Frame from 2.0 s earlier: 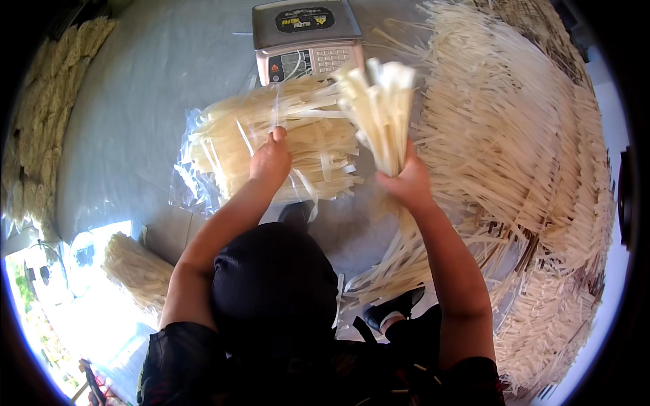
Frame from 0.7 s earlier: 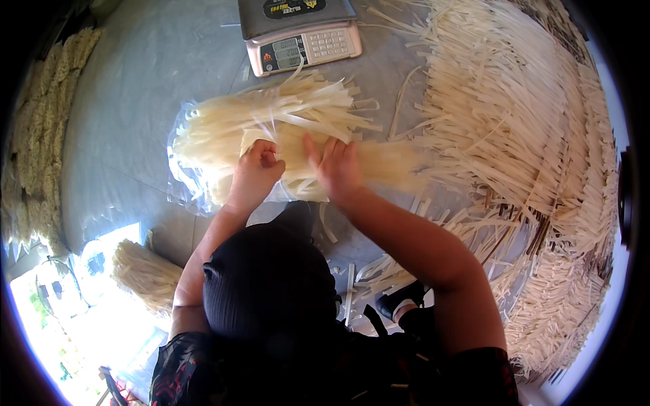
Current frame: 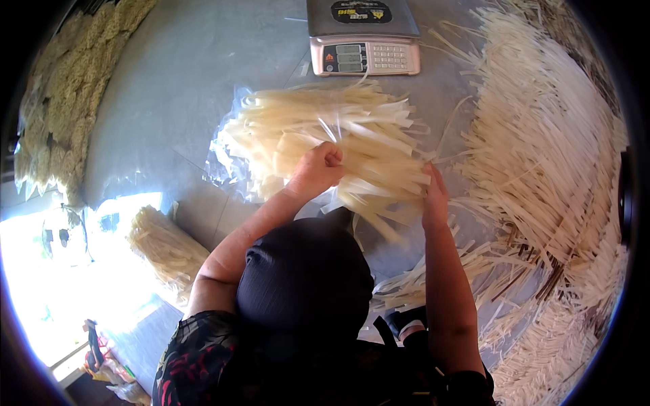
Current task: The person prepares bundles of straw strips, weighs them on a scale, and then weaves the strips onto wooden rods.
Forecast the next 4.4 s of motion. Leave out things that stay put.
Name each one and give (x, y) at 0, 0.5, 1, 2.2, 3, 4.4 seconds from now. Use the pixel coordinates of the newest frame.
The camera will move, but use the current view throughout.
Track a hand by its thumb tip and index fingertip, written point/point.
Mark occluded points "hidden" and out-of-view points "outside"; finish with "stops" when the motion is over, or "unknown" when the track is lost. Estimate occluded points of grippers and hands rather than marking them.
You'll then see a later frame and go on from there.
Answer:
clear plastic bag of straw strips: (317, 144) (326, 149) (327, 144) (324, 144) (356, 10) (371, 16)
bundle of straw strips: (411, 284) (411, 284) (411, 284) (411, 284) (411, 284) (432, 271)
left hand: (340, 168)/(338, 162) (242, 104)/(232, 91) (328, 175)/(313, 179) (286, 244)/(296, 239) (368, 40)/(370, 41) (377, 190)/(377, 189)
right hand: (430, 168)/(429, 161) (448, 172)/(447, 165) (443, 184)/(436, 177) (318, 191)/(321, 189) (374, 4)/outside (431, 261)/(455, 273)

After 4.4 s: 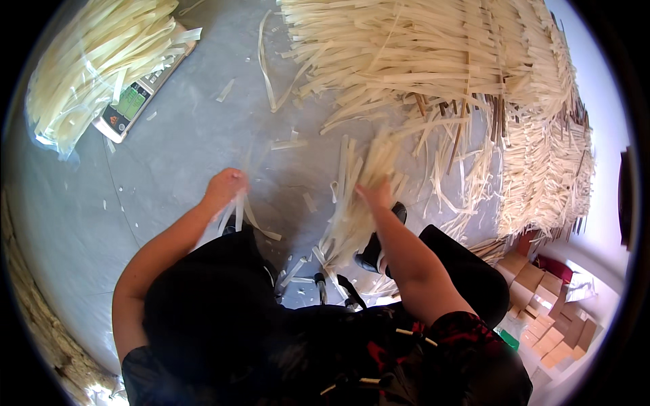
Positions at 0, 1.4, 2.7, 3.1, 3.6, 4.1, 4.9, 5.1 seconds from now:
clear plastic bag of straw strips: (96, 63) (96, 63) (96, 63) (96, 63) (96, 63) (96, 63) (86, 65) (68, 87)
bundle of straw strips: (364, 193) (250, 151) (193, 152) (192, 159) (132, 146) hidden hidden hidden
left hand: (244, 183)/(245, 180) (269, 160)/(271, 147) (220, 127)/(225, 97) (257, 150)/(259, 117) (177, 105)/(191, 88) unknown
right hand: (355, 186)/(389, 175) (287, 64)/(296, 49) (223, 107)/(220, 103) (159, 116)/(174, 106) (194, 146)/(195, 68) (155, 32)/outside outside/(103, 6) (123, 2)/(86, 11)

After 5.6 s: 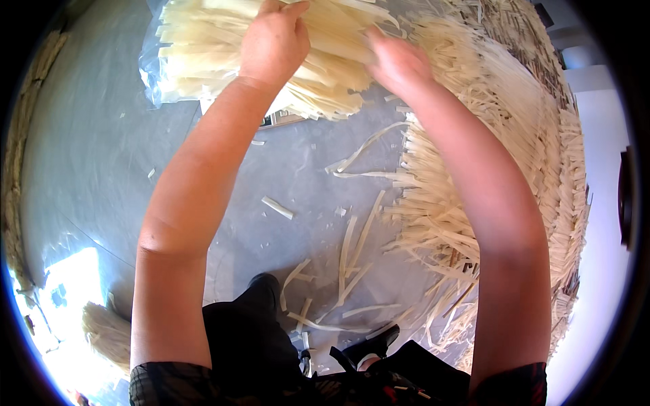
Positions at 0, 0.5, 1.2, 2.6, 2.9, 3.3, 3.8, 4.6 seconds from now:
clear plastic bag of straw strips: (239, 51) (267, 71) stops
small handful of straw strips: hidden (356, 248) (335, 177) (429, 272) (400, 270) (411, 307) (347, 257) (326, 312)
left hand: (299, 21)/(304, 1) (274, 204)/(285, 193) (282, 203)/(285, 197) (271, 279)/(271, 279) (266, 279)/(266, 276) (268, 278)/(271, 277) (269, 275)/(278, 275) (275, 271)/(281, 269)
right hand: (373, 66)/(369, 36) (368, 225)/(377, 212) (359, 183)/(351, 173) (422, 287)/(420, 288) (397, 292)/(402, 289) (405, 312)/(406, 317) (354, 275)/(364, 271) (338, 324)/(342, 316)

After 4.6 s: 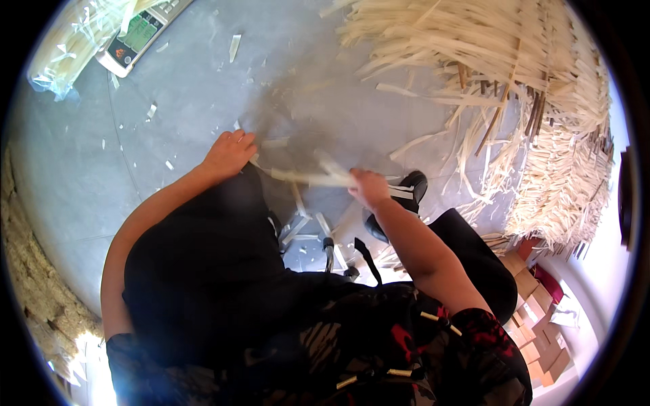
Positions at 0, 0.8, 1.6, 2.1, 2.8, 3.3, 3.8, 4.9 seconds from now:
clear plastic bag of straw strips: (76, 36) (76, 36) (76, 36) (76, 36) (101, 1) (90, 11) outside outside
small handful of straw strips: (335, 181) (223, 81) (203, 73) hidden hidden hidden hidden hidden
left hand: (245, 154)/(251, 149) (236, 59)/(246, 51) (195, 32)/(220, 26) unknown
right hand: (352, 190)/(353, 179) (249, 86)/(261, 55) (150, 18)/outside unknown

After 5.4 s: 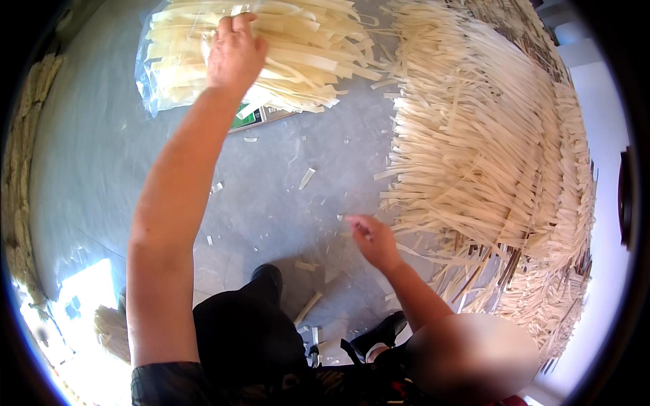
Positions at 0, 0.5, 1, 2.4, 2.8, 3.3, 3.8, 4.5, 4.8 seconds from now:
clear plastic bag of straw strips: (254, 56) (264, 44) (373, 285) (349, 268) (391, 280) (403, 292) (418, 336) (432, 324) (416, 346)
left hand: (261, 39)/(254, 23) (264, 19)/(253, 24) (414, 304)/(405, 294) (310, 272)/(314, 263) (313, 283)/(319, 261) (363, 278)/(370, 254) (382, 371)/(413, 330) (418, 357)/(432, 323) (403, 400)/(422, 363)
right hand: (354, 229)/(352, 219) (359, 248)/(353, 244) (394, 279)/(380, 271) (414, 302)/(409, 300) (479, 337)/(469, 345) (491, 336)/(484, 344) (517, 356)/(508, 362) outside (327, 325)/(322, 319)

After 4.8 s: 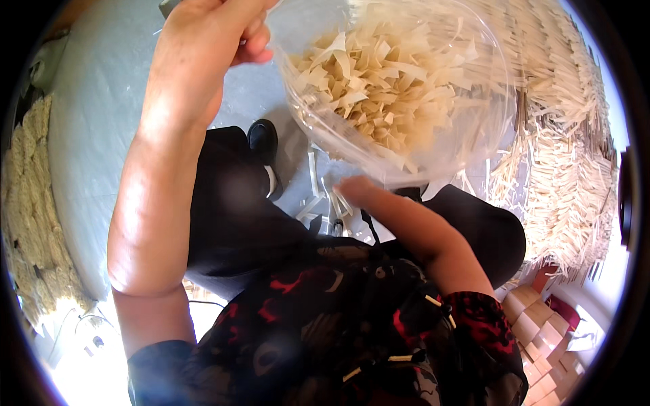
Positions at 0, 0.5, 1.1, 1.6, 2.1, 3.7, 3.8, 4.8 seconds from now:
clear plastic bag of straw strips: (386, 89) (378, 71) (447, 77) (431, 103) (425, 98) (438, 86) (437, 85) (423, 79)
single long straw strip: (331, 201) (320, 194) (562, 156) (526, 69) (473, 61) hidden hidden hidden
left hand: outside (270, 12)/outside (464, 134)/(476, 97) (427, 34)/(435, 19) (390, 44)/(419, 30) (327, 36)/(343, 22) (335, 40)/(352, 28) (325, 29)/(335, 30)
right hand: (343, 190)/(337, 187) (326, 209)/(321, 207) (580, 185)/(615, 192) (521, 78)/(512, 76) (448, 79)/(445, 75) (327, 97)/(329, 88) (327, 99)/(328, 88) (335, 96)/(331, 81)

